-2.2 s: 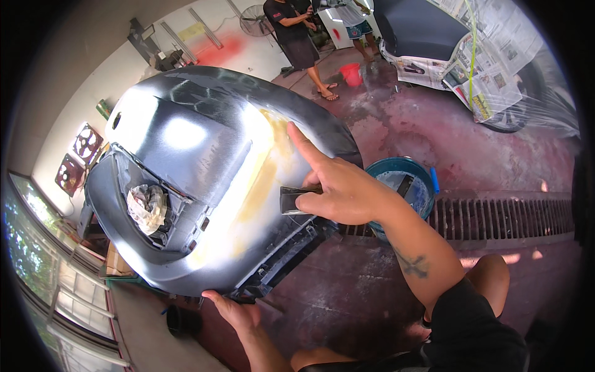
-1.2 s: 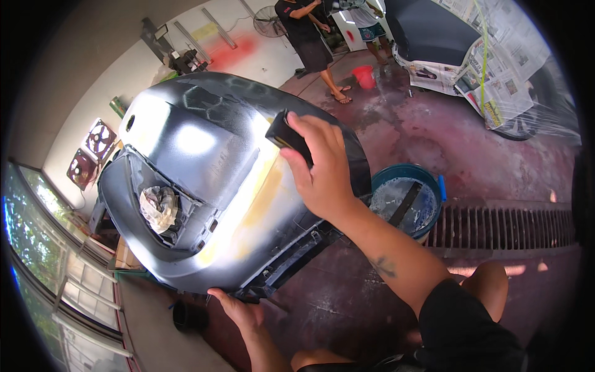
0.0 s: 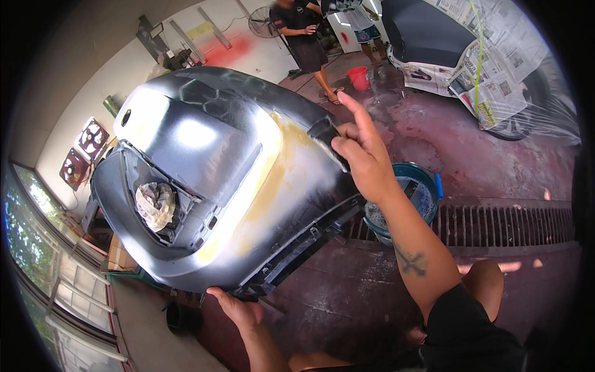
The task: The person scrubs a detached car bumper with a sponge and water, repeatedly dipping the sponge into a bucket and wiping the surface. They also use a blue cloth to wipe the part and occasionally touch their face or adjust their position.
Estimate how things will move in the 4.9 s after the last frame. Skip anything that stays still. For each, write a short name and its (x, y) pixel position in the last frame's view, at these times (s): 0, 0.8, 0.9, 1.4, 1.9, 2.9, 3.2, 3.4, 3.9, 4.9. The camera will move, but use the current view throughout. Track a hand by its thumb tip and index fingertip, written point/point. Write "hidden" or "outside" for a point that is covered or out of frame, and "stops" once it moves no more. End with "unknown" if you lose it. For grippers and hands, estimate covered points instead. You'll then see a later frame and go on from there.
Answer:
black sanding sponge block: (329, 142) (314, 180) (307, 173) (294, 137) (246, 224) (439, 160) (413, 208) hidden hidden (425, 172)
left hand: (204, 291)/(215, 264) (204, 291)/(214, 266) (204, 292)/(214, 266) (207, 292)/(217, 266) (212, 287)/(228, 264) (214, 281)/(231, 259) (199, 291)/(207, 268) (195, 294)/(207, 273) (228, 346)/(244, 343) outside
right hand: (333, 142)/(336, 102) (314, 196)/(312, 152) (308, 185)/(310, 146) (295, 149)/(293, 119) (259, 238)/(235, 217) (441, 174)/(441, 153) (413, 217)/(416, 205) (415, 227)/(418, 218) (419, 237)/(415, 223) (416, 175)/(423, 172)

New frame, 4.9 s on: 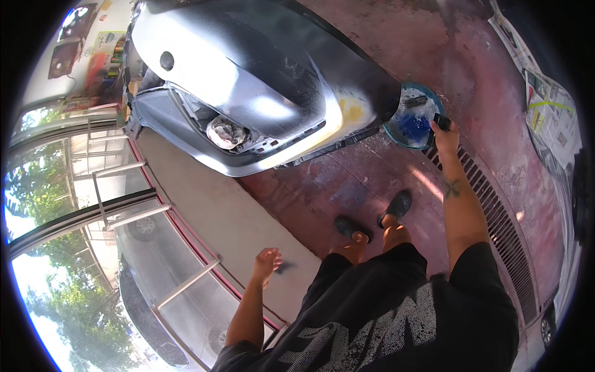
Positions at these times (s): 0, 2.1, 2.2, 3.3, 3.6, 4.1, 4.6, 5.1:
black sanding sponge block: (442, 123) (307, 162) (296, 166) (275, 180) (270, 185) (271, 177) (288, 170) (295, 166)
left hand: (276, 249)/(278, 251) (243, 185)/(247, 180) (242, 185)/(246, 180) (240, 183)/(244, 172) (239, 184)/(244, 174) (240, 189)/(247, 178) stops
right hand: (433, 120)/(441, 119) (289, 165)/(305, 155) (286, 167)/(304, 157) (266, 181)/(284, 170) (267, 184)/(283, 173) (264, 179)/(278, 165) (276, 172)/(293, 157) (286, 169)/(304, 154)

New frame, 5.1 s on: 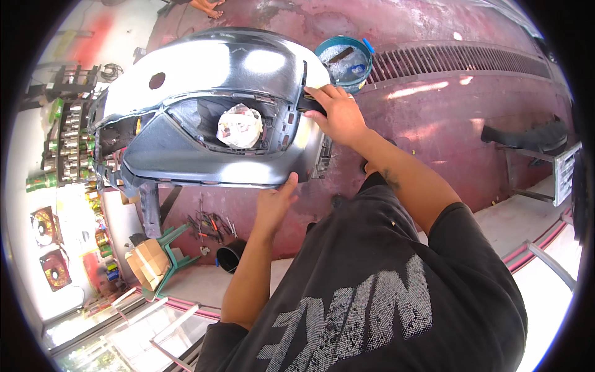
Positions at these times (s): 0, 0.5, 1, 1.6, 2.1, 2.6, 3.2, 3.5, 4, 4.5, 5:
black sanding sponge block: (311, 104) (305, 111) (299, 127) (316, 109) (304, 133) (323, 138) (339, 138) (321, 101) (303, 135) (313, 110) (321, 106)
right hand: (309, 114)/(308, 88) (306, 123)/(301, 98) (300, 139)/(294, 111) (312, 123)/(311, 97) (304, 141)/(302, 116) (328, 155)/(306, 117) (341, 150)/(326, 111) (316, 112)/(325, 87) (300, 144)/(303, 120) (305, 127)/(309, 103) (317, 117)/(321, 91)

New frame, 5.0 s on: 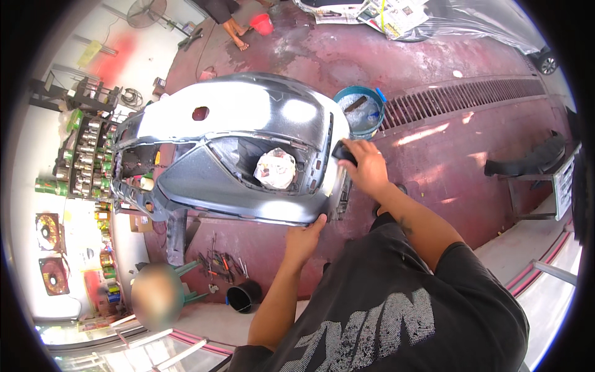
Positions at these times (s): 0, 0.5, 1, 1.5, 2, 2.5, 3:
black sanding sponge block: (345, 153) (377, 157) (382, 172) (371, 184) (350, 143) (339, 159) (344, 149)
left hand: (324, 217)/(317, 217) (324, 211)/(319, 207) (321, 211)/(317, 209) (323, 211)/(318, 203) (325, 207)/(321, 200) (327, 209)/(322, 203) (324, 212)/(322, 205)
right hand: (341, 164)/(345, 140) (381, 146)/(378, 145) (389, 156)/(379, 161) (372, 169)/(368, 174) (349, 154)/(352, 128) (334, 174)/(333, 147) (343, 159)/(343, 135)

